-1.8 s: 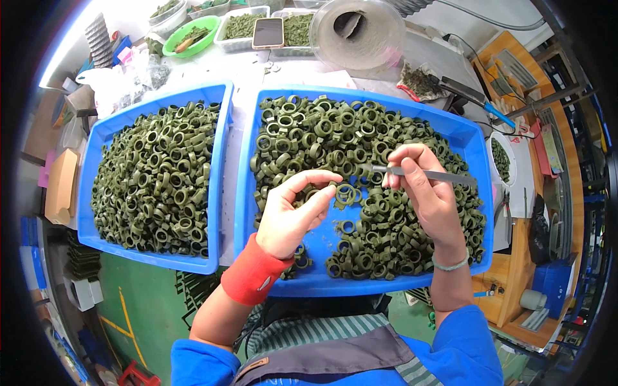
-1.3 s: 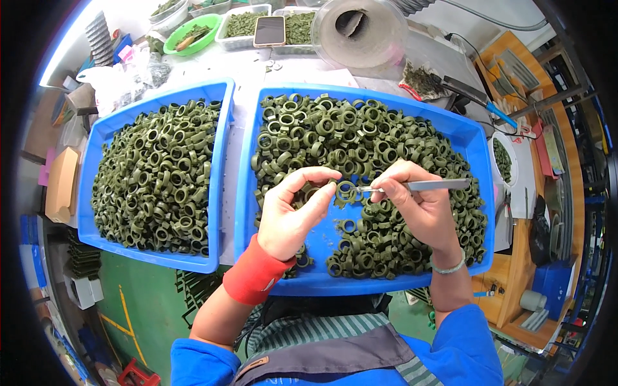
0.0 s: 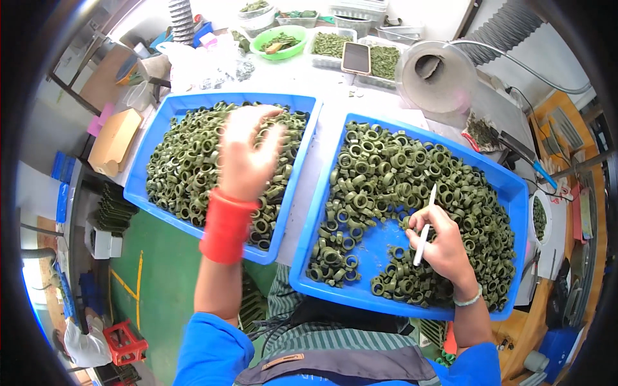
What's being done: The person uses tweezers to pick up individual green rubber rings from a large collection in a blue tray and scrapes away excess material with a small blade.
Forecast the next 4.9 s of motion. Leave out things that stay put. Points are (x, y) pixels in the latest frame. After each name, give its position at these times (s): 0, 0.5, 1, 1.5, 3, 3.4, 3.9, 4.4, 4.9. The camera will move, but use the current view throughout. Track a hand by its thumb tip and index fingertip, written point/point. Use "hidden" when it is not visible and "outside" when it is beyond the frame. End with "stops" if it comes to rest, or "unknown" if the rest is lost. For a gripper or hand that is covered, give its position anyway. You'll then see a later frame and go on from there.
metal scalpel: (426, 226) (439, 227) (440, 232) (440, 229) (441, 229) (444, 229) (437, 228) (409, 232) (419, 233)
green rubber ring: (407, 224) (409, 217) (407, 220) (410, 213) hidden (375, 231) stops
green rubber ring: hidden hidden hidden hidden (408, 212) (409, 211) (405, 213) (394, 215) (396, 212)
left hand: (278, 129)/(277, 111) (400, 213)/(404, 205) (396, 208)/(405, 207) (399, 214)/(400, 205) (396, 217)/(400, 206) (397, 211)/(404, 201) (399, 221)/(402, 203) (385, 220)/(395, 201) (387, 219)/(396, 197)
right hand: (409, 235)/(422, 229) (416, 228)/(426, 218) (418, 228)/(419, 213) (417, 224)/(425, 209) (416, 225)/(432, 218) (418, 227)/(433, 226) (410, 228)/(430, 222) (407, 233)/(410, 228) (418, 237)/(419, 232)

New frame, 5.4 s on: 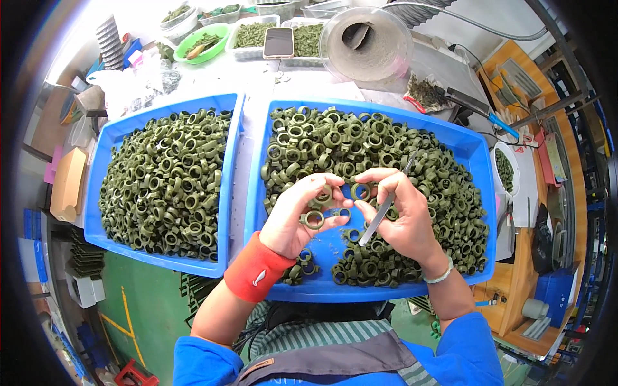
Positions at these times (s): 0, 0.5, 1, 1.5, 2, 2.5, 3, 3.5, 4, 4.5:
metal scalpel: (388, 202) (389, 203) (387, 203) (390, 202) (391, 203) (394, 203) (392, 204) (397, 206) (396, 205) (365, 200)
green rubber ring: (314, 219) hidden hidden hidden hidden hidden hidden hidden hidden (301, 211)
green rubber ring: (361, 191) (353, 196) (351, 193) (351, 194) (354, 200) (355, 200) (354, 201) (354, 201) (345, 195) (321, 188)
left hand: (324, 188)/(337, 177) (342, 204)/(346, 196) (340, 202)/(349, 195) (337, 200)/(345, 186) (338, 204)/(343, 191) (337, 203)/(344, 191) (337, 203)/(345, 192) (342, 196)/(351, 189) (331, 193)/(343, 179) (310, 179)/(322, 169)
right hand: (360, 209)/(381, 198) (366, 201)/(382, 196) (355, 213)/(377, 200) (357, 210)/(376, 200) (358, 212)/(380, 204) (360, 212)/(380, 202) (360, 213)/(381, 201) (363, 215)/(381, 211) (360, 212)/(382, 202) (355, 208)/(357, 200)

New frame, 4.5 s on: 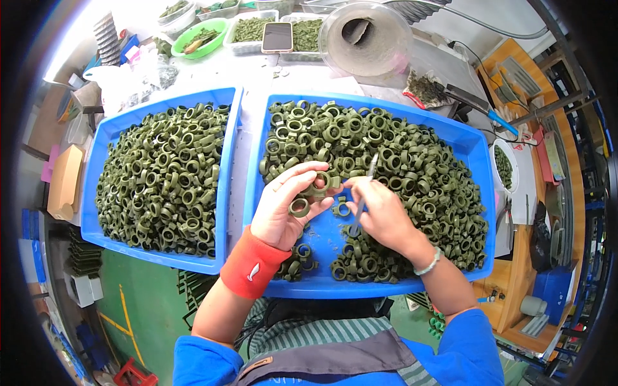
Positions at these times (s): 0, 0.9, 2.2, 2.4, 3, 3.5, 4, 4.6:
metal scalpel: (364, 195) (386, 197) (388, 202) (386, 203) (387, 201) (388, 199) (407, 179) (407, 185)
green rubber ring: hidden (351, 197) (346, 189) (344, 188) (341, 193) (348, 186) (337, 195) (337, 199)
left hand: (309, 173)/(320, 164) (333, 187)/(340, 185) (330, 189)/(341, 176) (329, 190)/(338, 176) (329, 184)/(337, 184) (336, 190)/(342, 184) (326, 174)/(338, 196) (325, 179)/(338, 198)
right hand: (354, 204)/(356, 196) (358, 200)/(372, 193) (360, 202)/(365, 194) (359, 202)/(363, 194) (355, 206)/(362, 195) (366, 189)/(363, 187) (401, 178)/(391, 176) (402, 183)/(386, 185)

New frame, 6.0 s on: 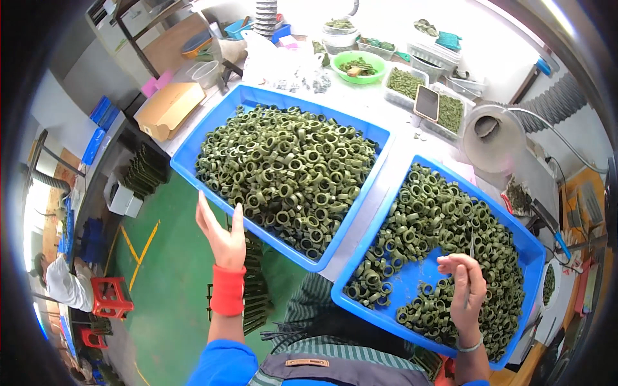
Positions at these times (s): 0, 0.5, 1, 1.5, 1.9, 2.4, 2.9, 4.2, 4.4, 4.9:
metal scalpel: (472, 253) (394, 173) (346, 157) (318, 207) (307, 209) (301, 214) (312, 224) (469, 270) (473, 273) (474, 274)
blue tray of green rings: (285, 174) (273, 174) (267, 175) (244, 190) (236, 201) (251, 190) (275, 178) (315, 172) stops
left hand: (239, 209)/(202, 193) (243, 232)/(221, 211) (187, 245)/(192, 239) (195, 271)/(195, 265) (168, 266)/(179, 255) (166, 240)/(183, 238) (196, 245)/(201, 241) (429, 262)/(430, 252) (436, 262)/(439, 255) (438, 257)/(444, 247)
right hand: (467, 263)/(457, 251) (380, 165)/(381, 155) (343, 166)/(342, 163) (314, 217)/(318, 209) (297, 232)/(307, 216) (295, 233)/(302, 216) (302, 236)/(310, 225) (452, 269)/(454, 259) stops

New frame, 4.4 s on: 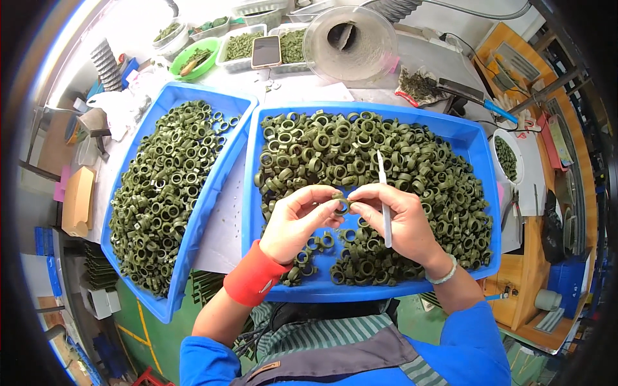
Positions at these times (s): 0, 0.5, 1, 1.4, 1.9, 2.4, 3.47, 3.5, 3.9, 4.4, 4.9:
metal scalpel: (384, 199) (385, 199) (399, 182) (411, 185) (404, 201) hidden (403, 190) (408, 188) (400, 196) (388, 196) (376, 196)
green rubber ring: (341, 205) (342, 197) (339, 205) (346, 216) (338, 206) (344, 212) (341, 211) (341, 211) (340, 211) (334, 190) (342, 204)
left hand: (333, 208)/(337, 197) (328, 203)/(336, 186) (325, 200)/(338, 192) (335, 214)/(351, 198) (326, 209)/(343, 190) (330, 210)/(336, 196) (330, 205)/(335, 191) (330, 205)/(336, 191) (330, 207)/(334, 194) (321, 200)/(315, 183) (322, 199)/(329, 182)
right hand: (356, 211)/(354, 198) (357, 209)/(356, 199) (396, 176)/(379, 171) (406, 181)/(387, 194) (389, 200)/(376, 201) (376, 195)/(368, 181) (402, 181)/(383, 182) (401, 183)/(384, 184) (385, 196)/(372, 198) (368, 200)/(367, 177) (357, 206)/(352, 193)

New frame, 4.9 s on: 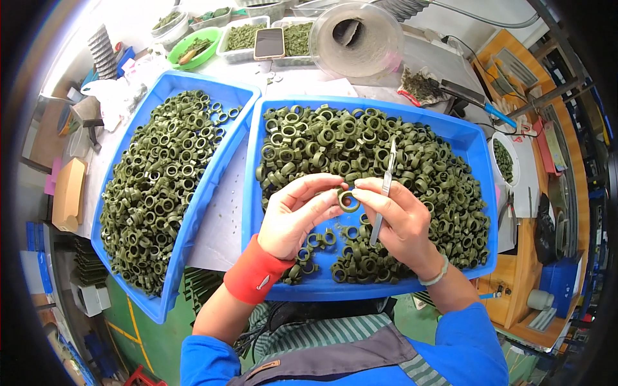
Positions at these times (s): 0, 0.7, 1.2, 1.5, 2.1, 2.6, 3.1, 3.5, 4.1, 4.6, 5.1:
metal scalpel: (384, 193) (386, 191) (385, 193) (384, 193) (388, 192) (385, 195) (366, 192) (379, 194) (382, 190) (381, 189) (406, 177)
green rubber ring: (349, 200) (351, 196) (349, 196) (348, 197) (348, 197) (338, 189) hidden hidden hidden hidden hidden
green rubber ring: hidden hidden hidden hidden hidden hidden (342, 193) (344, 192) (356, 196) (347, 187) (342, 199)
left hand: (328, 194)/(334, 177) (335, 206)/(338, 185) (334, 207)/(337, 188) (334, 205)/(337, 186) (333, 205)/(338, 187) (324, 196)/(328, 178) (317, 188)/(322, 175) (326, 193)/(330, 182) (339, 208)/(338, 190) (328, 198)/(329, 184) (326, 194)/(331, 185)
right hand: (363, 203)/(361, 189) (357, 206)/(359, 181) (353, 207)/(361, 188) (352, 209)/(361, 189) (356, 208)/(369, 187) (357, 209)/(364, 199) (345, 202)/(353, 193) (351, 206)/(361, 189) (355, 199)/(365, 186) (357, 201)/(363, 181) (406, 169)/(383, 154)

